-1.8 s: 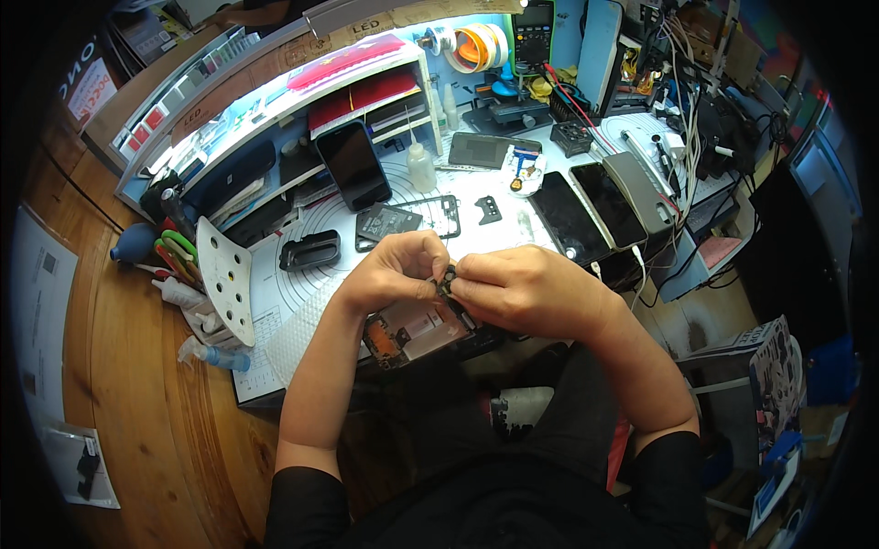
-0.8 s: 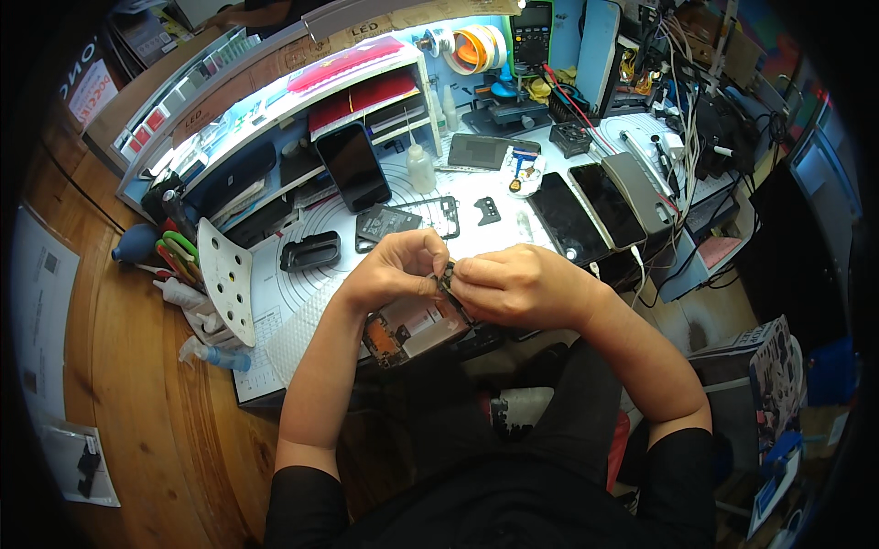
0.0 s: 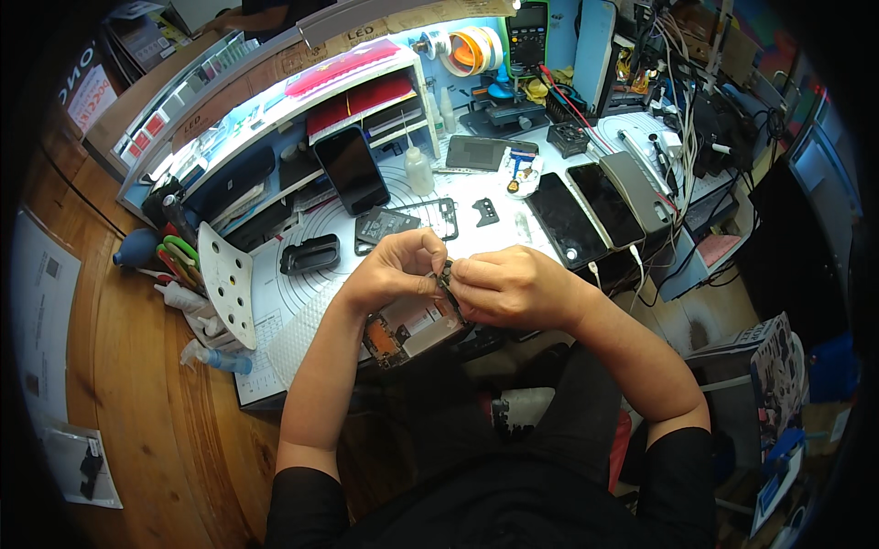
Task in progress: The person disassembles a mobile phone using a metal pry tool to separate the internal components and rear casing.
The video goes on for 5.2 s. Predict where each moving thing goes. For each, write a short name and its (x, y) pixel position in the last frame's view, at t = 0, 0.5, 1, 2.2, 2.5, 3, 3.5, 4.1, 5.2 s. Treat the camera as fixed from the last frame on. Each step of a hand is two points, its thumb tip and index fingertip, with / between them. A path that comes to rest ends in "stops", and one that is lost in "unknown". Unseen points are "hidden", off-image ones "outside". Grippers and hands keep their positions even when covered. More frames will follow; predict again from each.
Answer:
disassembled phone with black screen and exposed midframe: (415, 323) (415, 323) (416, 323) (420, 285) (411, 284) (376, 276) (364, 264) (367, 266) (412, 256)
left hand: (440, 294)/(434, 268) (439, 296)/(433, 271) (443, 290)/(438, 268) (426, 244)/(421, 214) (411, 240)/(409, 207) (368, 225)/(352, 191) (336, 230)/(314, 205) (344, 238)/(319, 213) (399, 219)/(381, 195)
right hand: (464, 305)/(473, 297) (470, 299)/(473, 290) (467, 297)/(471, 287) (504, 379)/(507, 380) (497, 388)/(500, 392) (484, 388)/(486, 387) (482, 369)/(487, 366) (480, 368)/(486, 366) (491, 374)/(499, 369)

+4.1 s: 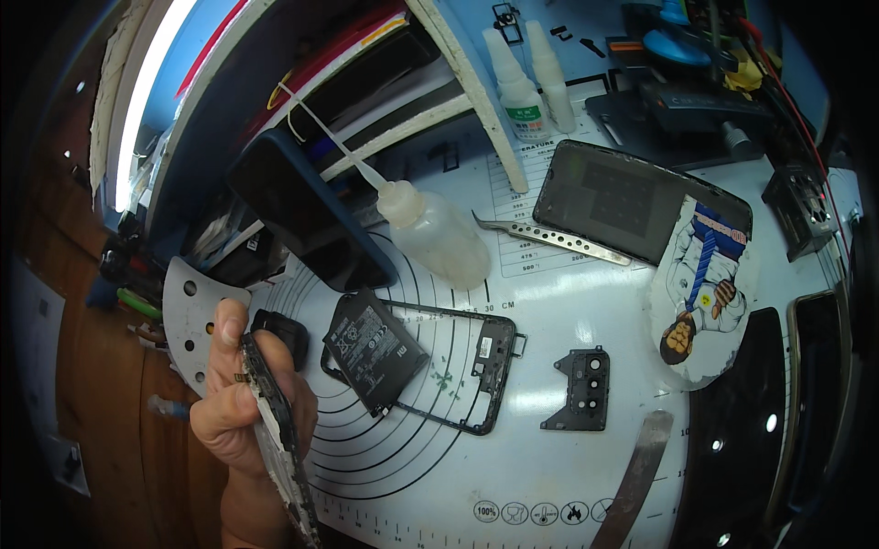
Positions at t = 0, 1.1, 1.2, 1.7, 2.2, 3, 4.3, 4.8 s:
disassembled phone with black screen and exposed midframe: (279, 439) (385, 431) (386, 422) (408, 381) (410, 457) (381, 513) (417, 352) (306, 333)
small black phone speaker module: hidden hidden hidden (619, 396) (605, 395) (584, 392) stops
left hand: (236, 388)/(223, 318) (364, 360)/(342, 290) (366, 351)/(347, 283) (387, 307)/(376, 251) (423, 431)/(422, 337) (419, 504)/(442, 457) (245, 415)/(280, 174) (173, 263)/(338, 183)
right hand: (553, 444)/(562, 441) (553, 473)/(567, 467) (549, 495)/(564, 487) (594, 460)/(623, 402) (519, 420)/(480, 408) outside/(445, 501) (627, 443)/(585, 407) (509, 445)/(500, 431)

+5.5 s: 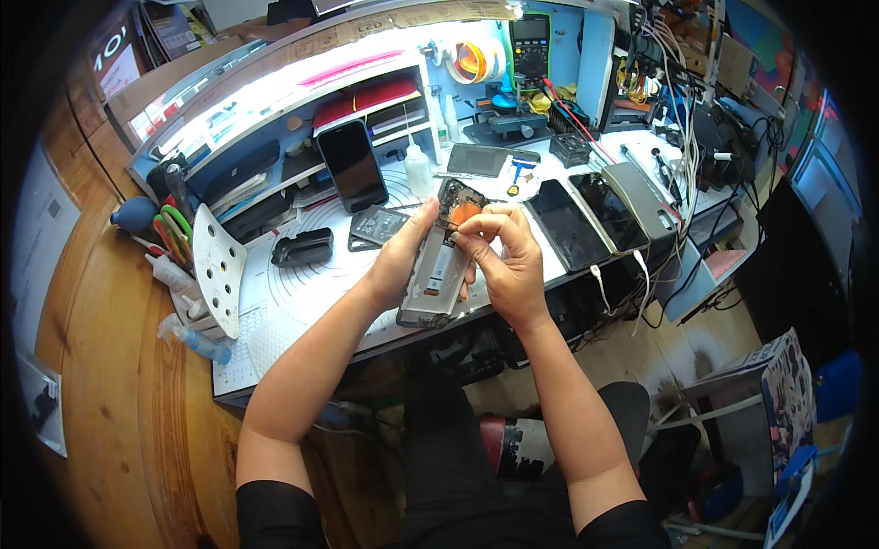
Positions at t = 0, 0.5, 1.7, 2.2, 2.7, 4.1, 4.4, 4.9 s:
disassembled phone with black screen and exposed midframe: (441, 257) (442, 260) (421, 234) (401, 217) (430, 212) (439, 229) (445, 242) (446, 247)
flat metal pry tool: hidden hidden hidden hidden hidden hidden (548, 216) (532, 244)
left hand: (422, 195)/(477, 231) (431, 198)/(473, 243) (395, 173)/(445, 203) (358, 165)/(416, 183) (420, 205)/(402, 155) (452, 260)/(450, 180) (461, 269)/(462, 199) (454, 274)/(465, 204)
right hand: (458, 243)/(463, 234) (458, 241)/(465, 236) (458, 248)/(467, 245) (425, 274)/(459, 212) (445, 279)/(447, 242) (539, 247)/(541, 244) (526, 227)/(529, 222) (510, 245)/(512, 237)

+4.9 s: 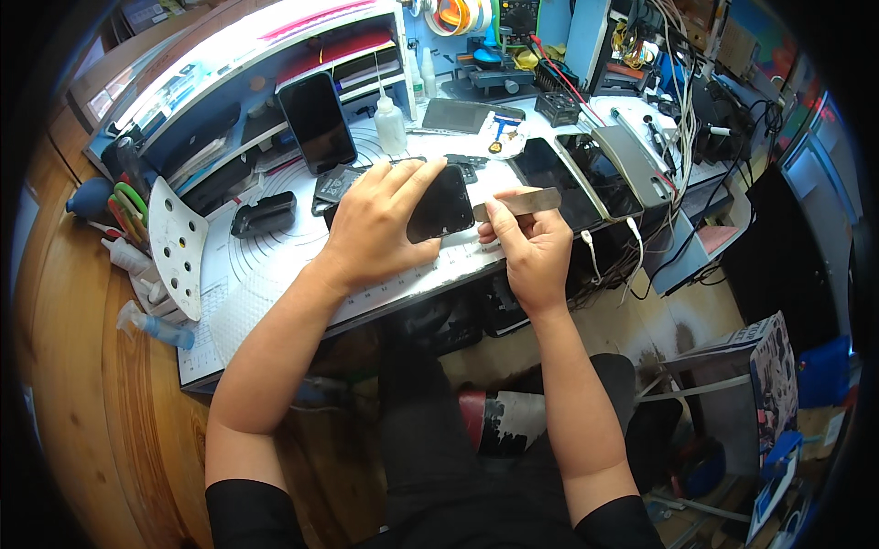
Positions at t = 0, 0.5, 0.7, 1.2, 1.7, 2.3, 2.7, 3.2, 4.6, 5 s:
disassembled phone with black screen and exposed midframe: (420, 207) (421, 208) (418, 209) (421, 205) (427, 211) (425, 213) (425, 210) (406, 185) (374, 181) (379, 185)
flat metal pry tool: (518, 205) (525, 213) (509, 207) (539, 223) (533, 229) (512, 236) (535, 219) (520, 150) (442, 105) (446, 100)
left hand: (429, 237)/(442, 160) (430, 237)/(443, 160) (430, 233)/(437, 157) (437, 229)/(442, 151) (439, 240)/(451, 160) (436, 235)/(447, 162) (443, 234)/(441, 154) (440, 209)/(393, 122) (412, 187)/(397, 127) (416, 187)/(385, 150)
right hand: (493, 206)/(494, 197) (501, 206)/(499, 191) (506, 209)/(500, 184) (521, 229)/(528, 228) (506, 220)/(502, 207) (498, 222)/(497, 205) (507, 208)/(499, 199) (474, 158)/(463, 154) (404, 128)/(406, 137) (408, 128)/(407, 139)

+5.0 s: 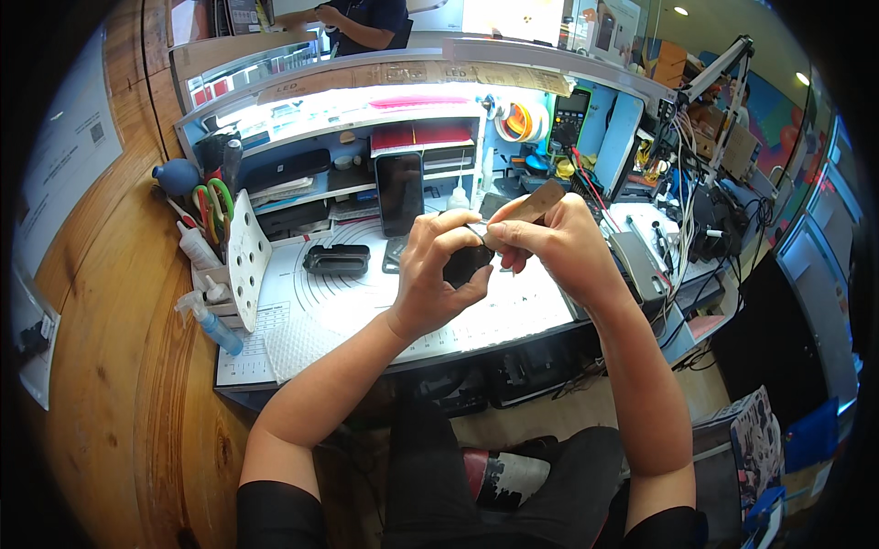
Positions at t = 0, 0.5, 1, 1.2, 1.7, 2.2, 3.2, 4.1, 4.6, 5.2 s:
disassembled phone with black screen and exposed midframe: (460, 261) (456, 261) (456, 261) (455, 259) (447, 256) (446, 258) (454, 276) (462, 283) (462, 282) (456, 276)
flat metal pry tool: (526, 211) (516, 219) (530, 231) (529, 234) (529, 242) (486, 257) (519, 298) (516, 313) (518, 335) (520, 313)
left hand: (483, 267)/(475, 237) (479, 265)/(473, 235) (478, 265)/(472, 236) (474, 265)/(468, 235) (466, 265)/(453, 236) (471, 262)/(453, 238) (474, 282)/(455, 249) (448, 281)/(458, 245) (457, 280)/(455, 248) (480, 283)/(460, 250)
right hand: (498, 226)/(492, 233) (488, 230)/(485, 232) (499, 232)/(488, 229) (498, 232)/(487, 226) (496, 237)/(485, 226) (483, 260)/(481, 241) (492, 294)/(497, 273) (493, 294)/(500, 281) (494, 320)/(498, 306) (500, 295)/(511, 278)

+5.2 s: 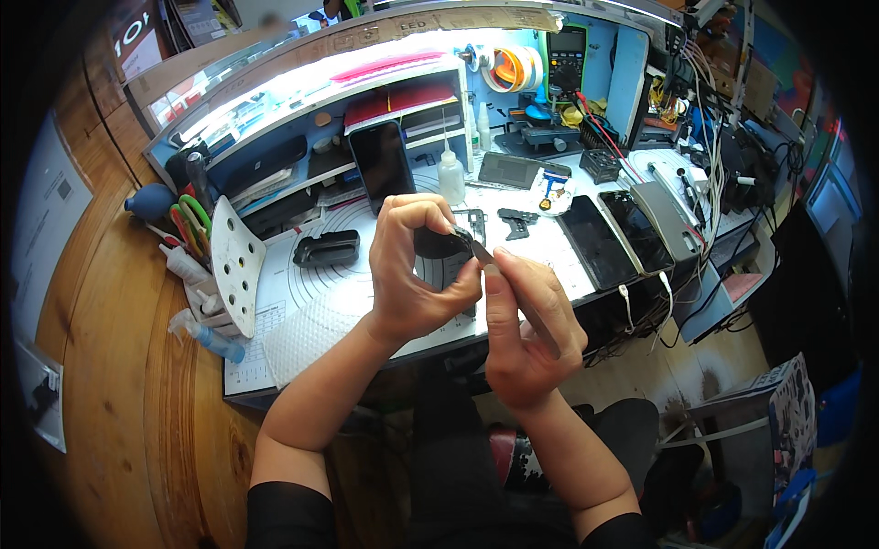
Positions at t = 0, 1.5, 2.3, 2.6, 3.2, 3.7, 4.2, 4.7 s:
disassembled phone with black screen and exposed midframe: (442, 257) (446, 261) (457, 262) (469, 241) (482, 249) (484, 252) (488, 256) (493, 261)
flat metal pry tool: (516, 298) (526, 266) (522, 261) (548, 265) (558, 273) (540, 266) (542, 275) (538, 259)
left hand: (474, 261)/(440, 226) (457, 263)/(456, 201) (475, 271)/(486, 194) (504, 274)/(454, 170) (508, 284)/(472, 174) (509, 293)/(480, 178) (506, 297)/(487, 181) (509, 300)/(498, 187)
right hand: (491, 277)/(500, 256) (501, 257)/(496, 244) (510, 256)/(511, 248) (541, 264)/(539, 261) (546, 266)/(549, 267) (547, 277)/(552, 267) (553, 286)/(553, 277) (546, 271)/(550, 266)

